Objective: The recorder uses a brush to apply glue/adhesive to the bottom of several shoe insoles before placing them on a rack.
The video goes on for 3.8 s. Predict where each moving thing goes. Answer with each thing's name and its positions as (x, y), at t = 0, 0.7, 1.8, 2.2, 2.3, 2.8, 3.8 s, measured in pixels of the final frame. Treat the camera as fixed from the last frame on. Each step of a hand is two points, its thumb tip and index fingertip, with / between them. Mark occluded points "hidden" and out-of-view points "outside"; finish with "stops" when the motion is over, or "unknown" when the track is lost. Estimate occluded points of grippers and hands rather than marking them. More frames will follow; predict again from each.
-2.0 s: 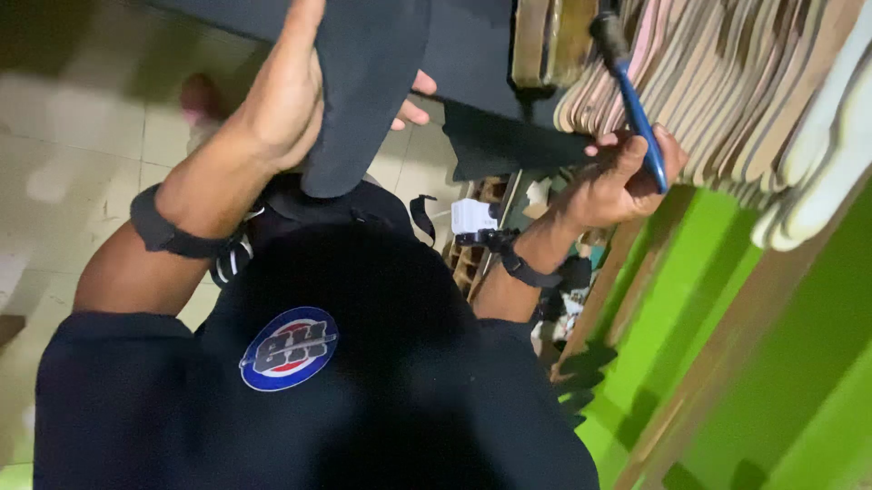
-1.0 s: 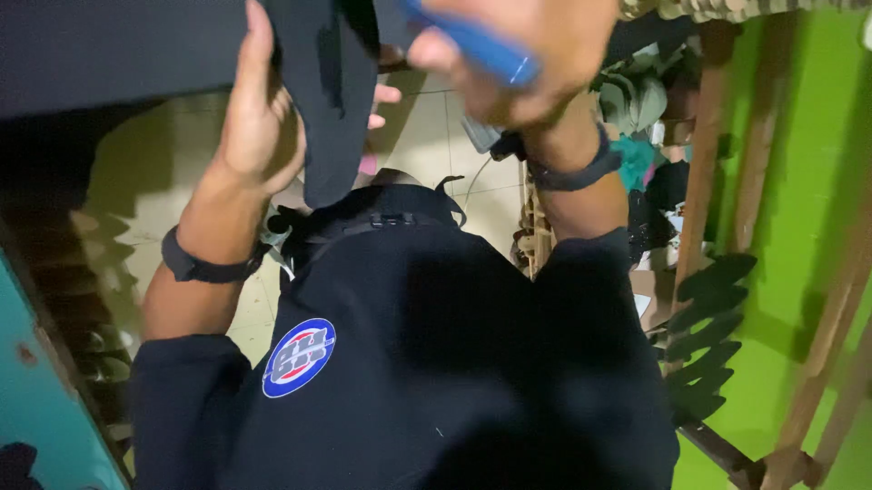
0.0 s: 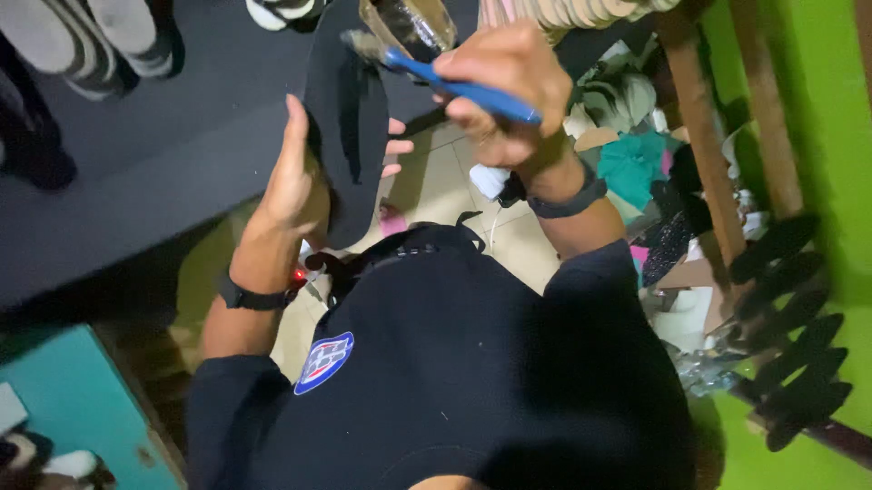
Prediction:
black shoe insole: (346, 116) (351, 86) (326, 68) (398, 79) (400, 76) (356, 87) (329, 143)
blue-handled glue brush: (443, 82) (433, 145) (430, 193) (506, 99) (499, 97) (426, 178) (392, 127)
left hand: (288, 98)/(382, 105) (271, 50)/(384, 71) (228, 43)/(360, 46) (337, 59)/(426, 68) (342, 60)/(427, 65) (283, 67)/(391, 67) (262, 124)/(352, 119)
right hand: (453, 95)/(448, 52) (439, 166)/(437, 144) (430, 212)/(431, 198) (512, 126)/(515, 90) (492, 140)/(509, 102) (427, 186)/(423, 171) (398, 148)/(391, 129)

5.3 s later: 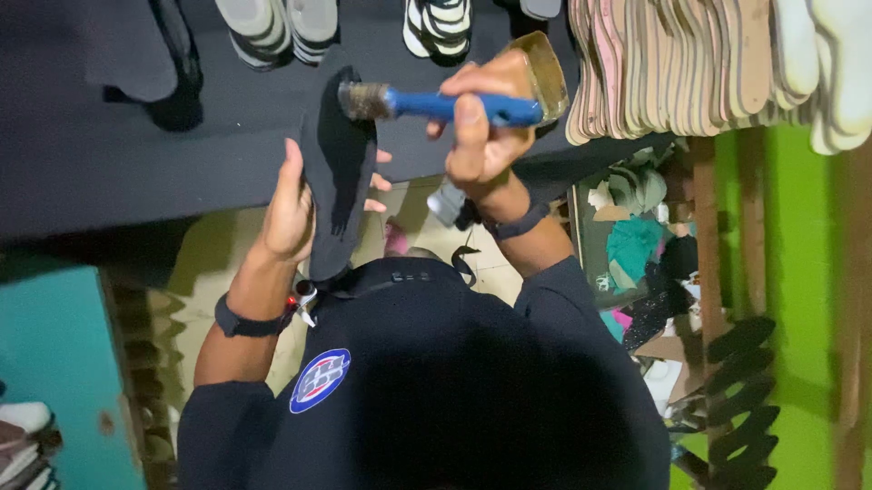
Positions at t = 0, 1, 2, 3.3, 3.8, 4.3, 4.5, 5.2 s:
black shoe insole: (339, 166) (236, 132) (188, 155) (416, 91) (505, 88) (553, 99) (546, 94) (530, 98)
blue-handled glue brush: (439, 106) (262, 236) (249, 274) (462, 210) (563, 146) (636, 131) (599, 153) (612, 150)
left hand: (287, 139)/(372, 142) (162, 115)/(274, 113) (111, 145)/(229, 122) (374, 69)/(436, 61) (480, 65)/(527, 64) (535, 84)/(569, 91) (526, 73)/(565, 67) (507, 80)/(544, 68)
right hand: (463, 101)/(451, 94) (260, 275)/(259, 250) (254, 295)/(259, 282) (449, 246)/(460, 226) (554, 170)/(567, 157) (654, 134)/(631, 123) (592, 195)/(601, 173) (602, 186)/(615, 168)

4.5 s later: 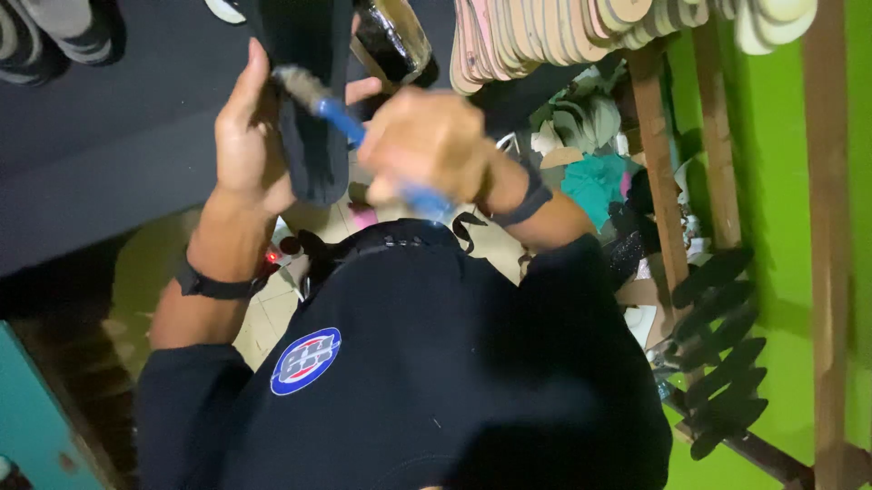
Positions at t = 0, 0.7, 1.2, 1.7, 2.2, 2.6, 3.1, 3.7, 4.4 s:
black shoe insole: (308, 61) (293, 70) (286, 91) (274, 106) (272, 108) (299, 109) (288, 101) (314, 107) (304, 124)
blue-handled glue brush: (362, 140) (376, 133) (402, 157) (373, 223) (332, 247) (395, 132) (355, 188) (424, 61) (369, 201)
left hand: (246, 41)/(333, 15) (224, 57)/(311, 22) (215, 77)/(309, 49) (197, 100)/(283, 69) (202, 104)/(276, 80) (239, 108)/(310, 70) (230, 100)/(293, 66) (264, 111)/(312, 85) (263, 136)/(299, 102)
right hand: (369, 198)/(375, 166) (379, 183)/(385, 157) (410, 171)/(402, 156) (375, 228)/(372, 219) (336, 289)/(340, 263) (406, 116)/(395, 110) (348, 214)/(355, 198) (433, 67)/(426, 60) (368, 207)/(366, 196)

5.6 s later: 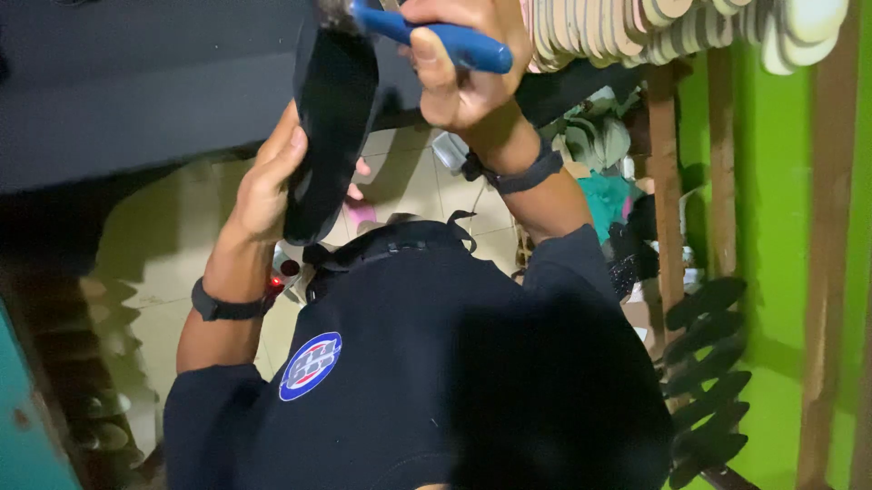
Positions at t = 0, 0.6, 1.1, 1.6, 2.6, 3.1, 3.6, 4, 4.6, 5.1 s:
black shoe insole: (332, 120) (313, 122) (252, 103) (132, 58) outside outside outside outside outside outside
blue-handled glue brush: (413, 34) (395, 59) (309, 80) (142, 185) outside outside outside outside (64, 190) (250, 142)
left hand: (300, 127)/(327, 81) (277, 140)/(312, 96) (202, 112)/(237, 64) (49, 44)/(112, 1) outside/(11, 62) outside outside outside outside outside
right hand: (423, 31)/(419, 10) (407, 66)/(396, 52) (306, 86)/(311, 64) (137, 220)/(134, 197) outside outside outside outside/(0, 254) (74, 227)/(77, 199) (255, 177)/(260, 141)

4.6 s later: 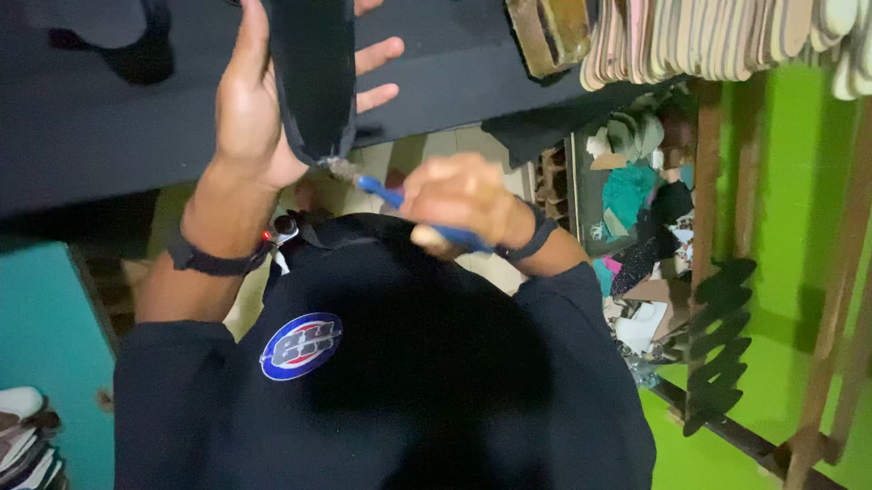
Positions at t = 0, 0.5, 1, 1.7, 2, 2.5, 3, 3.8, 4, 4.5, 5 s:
black shoe insole: (313, 34) (452, 12) (487, 12) (576, 15) (566, 10) (557, 6) (590, 8) (585, 42) (562, 75) (547, 120) (533, 101)
blue-handled glue brush: (403, 203) (535, 166) (592, 135) (630, 124) (635, 117) (632, 117) (659, 90) (725, 69) (670, 111) (690, 110) (652, 123)
left hand: (237, 13)/outside outside outside outside outside outside (560, 6)/outside (562, 77)/(578, 31) (532, 75)/(568, 46) (519, 98)/(566, 102) (503, 67)/(549, 63)
right hand: (409, 232)/(414, 210) (536, 192)/(543, 165) (589, 164)/(597, 144) (620, 157)/(641, 134) (646, 129)/(643, 119) (646, 115)/(636, 105) (665, 102)/(672, 84) (745, 68)/(732, 52) (677, 113)/(671, 103) (696, 105)/(696, 90) (655, 116)/(657, 111)

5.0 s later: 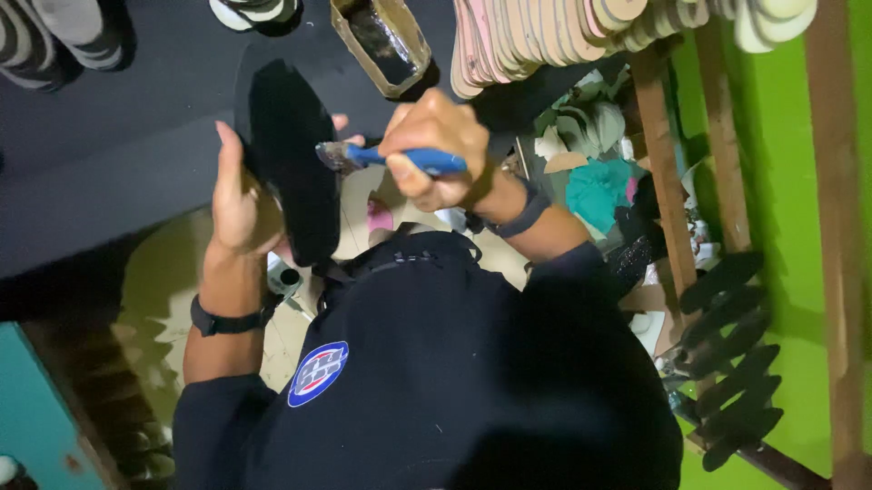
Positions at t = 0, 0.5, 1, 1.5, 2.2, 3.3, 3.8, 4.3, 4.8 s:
black shoe insole: (293, 147) (287, 144) (179, 121) (2, 131) outside (109, 165) (229, 145) (327, 124) (462, 203)
blue-handled glue brush: (390, 158) (376, 70) (191, 27) outside outside (333, 117) (390, 60) (402, 56) hidden
left hand: (211, 123)/(314, 101) (231, 119)/(316, 120) (86, 81)/(226, 95) outside/(50, 53) outside outside/(151, 104) (143, 103)/(251, 97) (275, 68)/(355, 93) (448, 170)/(479, 188)
right hand: (393, 149)/(387, 144) (394, 67)/(393, 47) (241, 27)/(235, 6) (53, 128)/(66, 119) outside (382, 113)/(377, 108) (397, 89)/(391, 65) (402, 176)/(404, 150) (425, 312)/(449, 277)

